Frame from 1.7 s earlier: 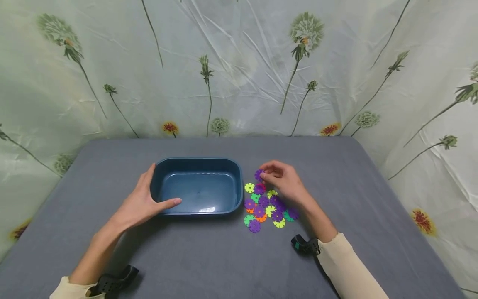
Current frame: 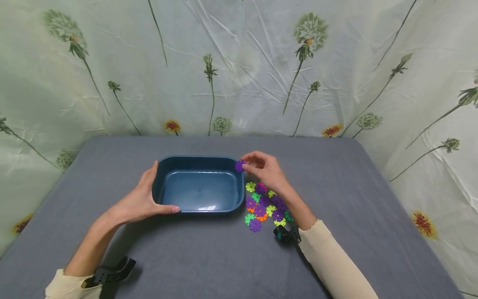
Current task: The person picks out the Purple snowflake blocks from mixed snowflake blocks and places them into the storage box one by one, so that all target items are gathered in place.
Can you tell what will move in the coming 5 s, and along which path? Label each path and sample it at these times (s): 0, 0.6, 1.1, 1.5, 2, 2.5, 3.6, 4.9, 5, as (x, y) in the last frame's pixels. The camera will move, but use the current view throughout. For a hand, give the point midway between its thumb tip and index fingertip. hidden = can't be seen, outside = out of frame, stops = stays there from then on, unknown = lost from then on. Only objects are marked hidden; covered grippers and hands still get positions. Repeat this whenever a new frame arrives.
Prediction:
purple snowflake block: (240, 166) (233, 168) (229, 170) (228, 174) stops
right hand: (239, 165) (233, 165) (230, 169) (228, 172) (226, 174) (224, 176) (232, 175) (252, 175) (253, 176)

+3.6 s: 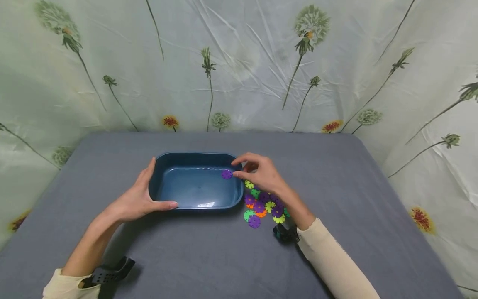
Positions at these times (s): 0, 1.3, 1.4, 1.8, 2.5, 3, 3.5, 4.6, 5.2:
purple snowflake block: (260, 185) (260, 185) (260, 185) (260, 185) (260, 185) (260, 187) (258, 186) (257, 181) (252, 170)
right hand: (231, 172) (251, 172) (252, 173) (255, 174) (256, 184) (255, 186) (256, 187) (257, 181) (254, 169)

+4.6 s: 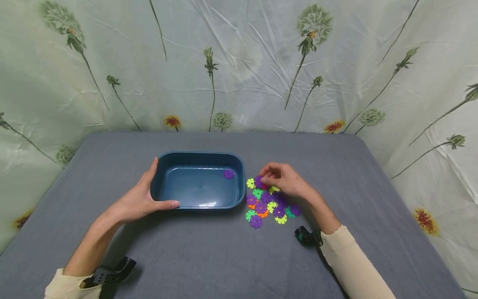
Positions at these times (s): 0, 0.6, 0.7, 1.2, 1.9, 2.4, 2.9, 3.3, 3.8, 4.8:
purple snowflake block: (259, 181) (254, 170) (253, 169) (248, 169) (239, 171) (235, 171) (231, 174) (229, 175) (229, 178) (230, 184)
right hand: (259, 181) (256, 169) (255, 168) (250, 168) (240, 169) (236, 170) (231, 172) (229, 172) (228, 176) (226, 179)

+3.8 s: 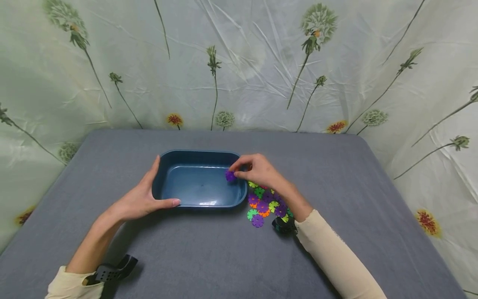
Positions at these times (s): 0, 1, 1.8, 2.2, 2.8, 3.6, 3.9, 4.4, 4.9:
right hand: (230, 175) (228, 178) (242, 172) (250, 170) (258, 174) (253, 193) (250, 198) stops

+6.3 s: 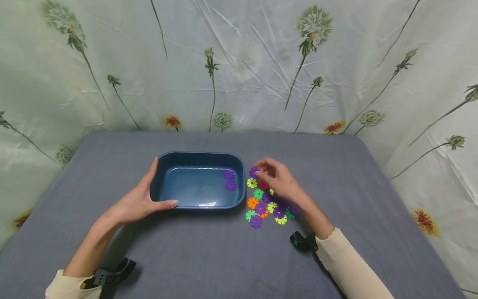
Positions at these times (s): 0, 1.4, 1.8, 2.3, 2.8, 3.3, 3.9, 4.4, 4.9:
purple snowflake block: (254, 172) (242, 174) (241, 175) (235, 179) (232, 185) (231, 190) (229, 193) (231, 197) (230, 199)
right hand: (253, 172) (243, 172) (240, 175) (236, 179) (232, 185) (229, 189) stops

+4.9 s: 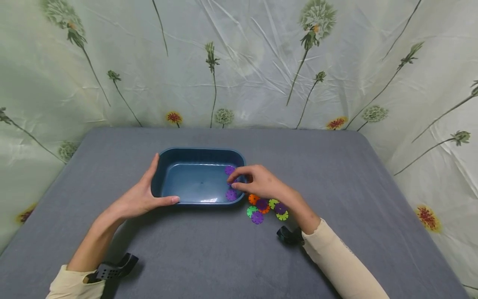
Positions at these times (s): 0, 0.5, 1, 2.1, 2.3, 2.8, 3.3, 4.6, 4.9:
right hand: (228, 186) (236, 184) (250, 179) (262, 188) (264, 191) (266, 197) (265, 197) (266, 191) (266, 188)

